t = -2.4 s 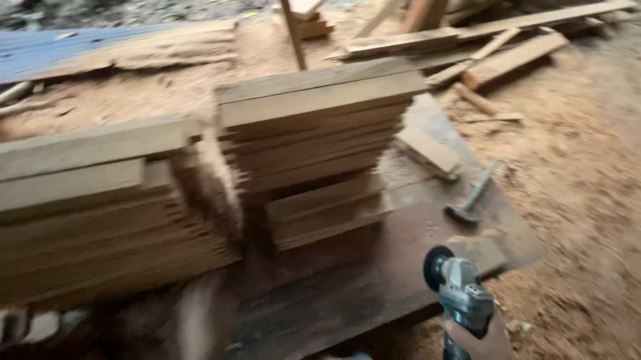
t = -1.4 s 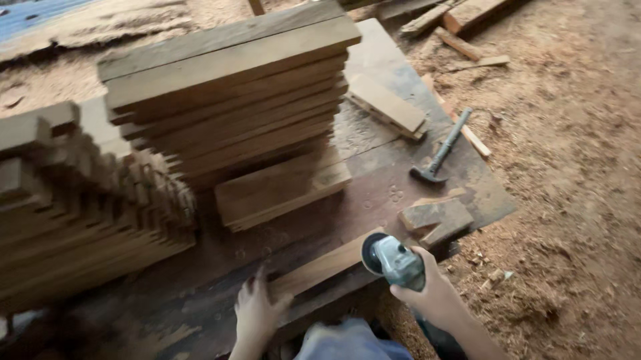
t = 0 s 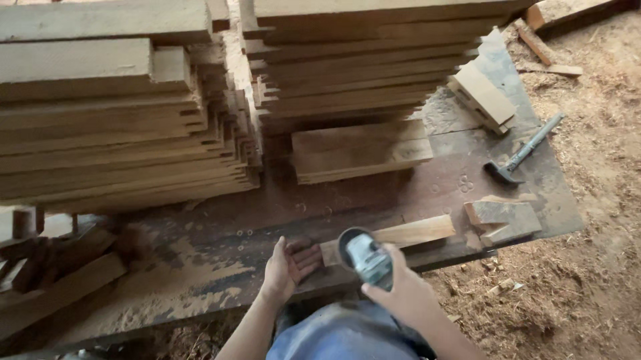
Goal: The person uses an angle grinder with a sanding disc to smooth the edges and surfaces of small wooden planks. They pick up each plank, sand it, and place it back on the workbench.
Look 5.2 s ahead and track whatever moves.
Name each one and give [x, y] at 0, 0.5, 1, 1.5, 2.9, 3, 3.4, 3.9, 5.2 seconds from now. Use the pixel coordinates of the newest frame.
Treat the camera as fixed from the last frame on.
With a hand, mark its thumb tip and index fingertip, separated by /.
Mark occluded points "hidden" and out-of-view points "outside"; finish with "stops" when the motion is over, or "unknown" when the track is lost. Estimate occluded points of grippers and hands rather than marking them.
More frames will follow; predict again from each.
teal angle grinder: [371, 263] [363, 269] [436, 256] [370, 251] [461, 251] [457, 248] [461, 244] [393, 254] [461, 246]
small narrow wooden plank: [389, 239] [393, 243] [386, 241] [391, 239] [388, 239] [387, 241] [383, 239] [398, 237] [375, 244]
left hand: [282, 238]/[308, 241] [284, 238]/[311, 243] [285, 238]/[309, 243] [286, 237]/[311, 242] [328, 247]/[320, 240] [327, 248]/[319, 242] [325, 250]/[316, 247] [295, 223]/[318, 240] [299, 228]/[313, 243]
right hand: [365, 289]/[387, 240] [361, 298]/[380, 250] [426, 278]/[455, 243] [364, 276]/[390, 238] [450, 270]/[480, 241] [447, 269]/[476, 243] [449, 264]/[480, 240] [386, 279]/[414, 244] [449, 265]/[479, 244]

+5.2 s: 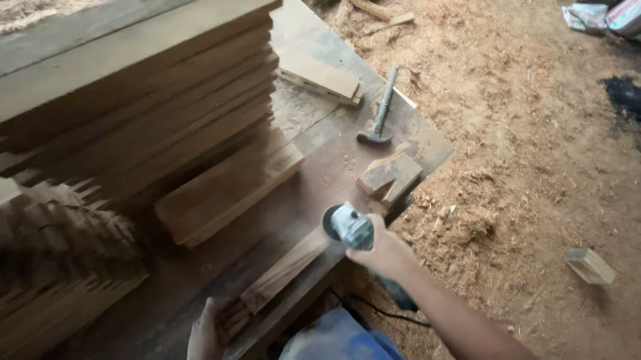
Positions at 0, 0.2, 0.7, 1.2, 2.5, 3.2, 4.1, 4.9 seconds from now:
teal angle grinder: [354, 229] [364, 226] [344, 224] [282, 289] [431, 246] [452, 253] [443, 243] [421, 250]
small narrow wooden plank: [295, 260] [302, 250] [288, 257] [307, 242] [307, 258] [349, 238] [358, 243] [293, 255]
left hand: [208, 293]/[235, 295] [214, 291]/[235, 297] [201, 295]/[231, 296] [195, 295]/[231, 293] [275, 298]/[269, 295] [353, 273]/[328, 245] [374, 282]/[345, 250] [253, 313]/[246, 299]
right hand: [349, 254]/[369, 218] [357, 252]/[377, 213] [335, 246]/[360, 208] [288, 317]/[293, 262] [421, 263]/[437, 240] [440, 266]/[457, 251] [433, 261]/[450, 246] [415, 270]/[429, 244]

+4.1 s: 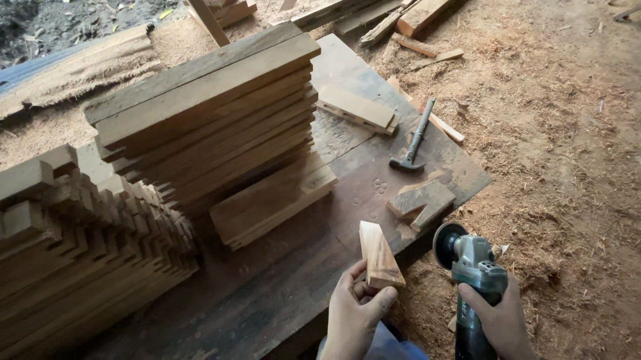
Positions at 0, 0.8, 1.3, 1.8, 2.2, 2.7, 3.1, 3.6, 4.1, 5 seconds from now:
teal angle grinder: [477, 272] [453, 276] [381, 263] [371, 259] [322, 283] [328, 281] [370, 252] [407, 233] [405, 237] [388, 247]
small narrow wooden plank: [380, 256] [329, 275] [343, 264] [344, 265] [349, 255] [352, 254] [345, 260] [351, 259] [348, 267] [349, 265]
left hand: [391, 292]/[369, 263] [288, 325]/[283, 312] [302, 307]/[296, 288] [303, 300]/[299, 286] stops
right hand: [464, 289]/[486, 276] [444, 296]/[463, 273] [377, 290]/[393, 245] [371, 286]/[384, 240] [325, 312]/[334, 262] [332, 309]/[342, 260] [367, 277]/[385, 235] [402, 254]/[423, 220] [397, 259]/[419, 230] [387, 272]/[407, 235]

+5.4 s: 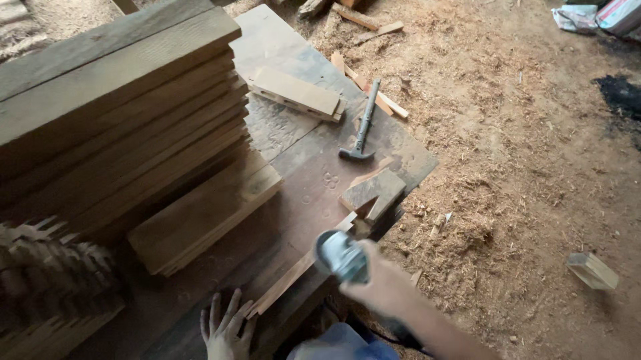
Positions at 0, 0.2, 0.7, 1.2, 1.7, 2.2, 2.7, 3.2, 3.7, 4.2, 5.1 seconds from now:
teal angle grinder: [346, 259] [319, 276] [411, 221] [329, 301] [314, 314] [408, 225] [309, 301] [342, 255] [397, 236] [361, 261] [355, 256]
small narrow wooden plank: [301, 266] [299, 267] [313, 254] [310, 267] [305, 272] [303, 272] [294, 267] [289, 289] [265, 295] stops
left hand: [253, 317]/[248, 301] [253, 317]/[247, 302] [259, 312]/[252, 290] [253, 325]/[247, 304] [250, 330]/[249, 312] [247, 316]/[240, 310] [257, 323]/[253, 311] [249, 335]/[239, 323] outside/[195, 355] [287, 293]/[274, 263] [288, 293]/[275, 263]
right hand: [345, 289]/[359, 246] [319, 306]/[331, 253] [400, 239]/[427, 216] [334, 341]/[332, 274] [330, 352]/[321, 286] [404, 249]/[418, 216] [328, 338]/[314, 270] [350, 282]/[347, 234] [397, 245]/[383, 232] [367, 254]/[352, 269] [358, 249]/[347, 267]

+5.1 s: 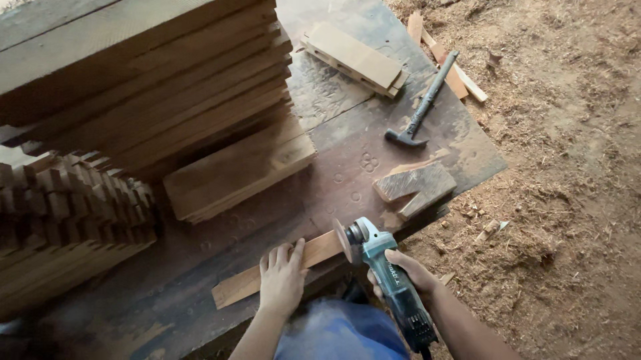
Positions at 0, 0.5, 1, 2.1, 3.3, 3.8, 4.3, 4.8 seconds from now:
teal angle grinder: [383, 257] [430, 285] [398, 276] [357, 254] [387, 270] [363, 266] [358, 263] [356, 260]
small narrow wooden plank: [282, 268] [280, 235] [258, 271] [258, 274] [268, 285] stops
left hand: [306, 273]/[300, 241] [286, 260]/[264, 239] [288, 287]/[270, 276] [286, 274]/[279, 245] [293, 284]/[293, 252] [288, 280]/[294, 250] stops
right hand: [388, 252]/[372, 266] [446, 286]/[414, 292] [409, 275]/[384, 279] [362, 247]/[351, 269] [379, 298]/[401, 249] [356, 299]/[380, 241] [354, 296]/[374, 239] [354, 293]/[372, 236]

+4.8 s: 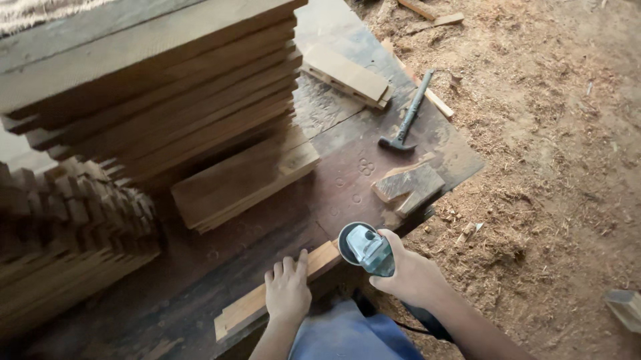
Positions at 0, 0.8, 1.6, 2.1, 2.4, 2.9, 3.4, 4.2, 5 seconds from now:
teal angle grinder: [372, 251] [375, 260] [365, 256] [367, 257] [370, 255] [370, 253] [403, 250] [396, 258] [369, 262]
small narrow wooden plank: [282, 287] [272, 285] [272, 284] [273, 283] [274, 283] [273, 283] [256, 262] [262, 272] [271, 283]
left hand: [298, 281]/[302, 251] [295, 281]/[293, 268] [302, 284]/[293, 266] [301, 284]/[294, 268] [293, 281]/[293, 268] [292, 281]/[293, 268] [254, 253]/[247, 252] [302, 264]/[286, 239] [308, 277]/[303, 260]
right hand: [374, 281]/[383, 229] [372, 292]/[389, 236] [365, 286]/[379, 234] [368, 286]/[379, 232] [370, 285]/[384, 232] [367, 285]/[383, 233] [395, 278]/[417, 238] [390, 286]/[410, 241] [364, 291]/[383, 238]

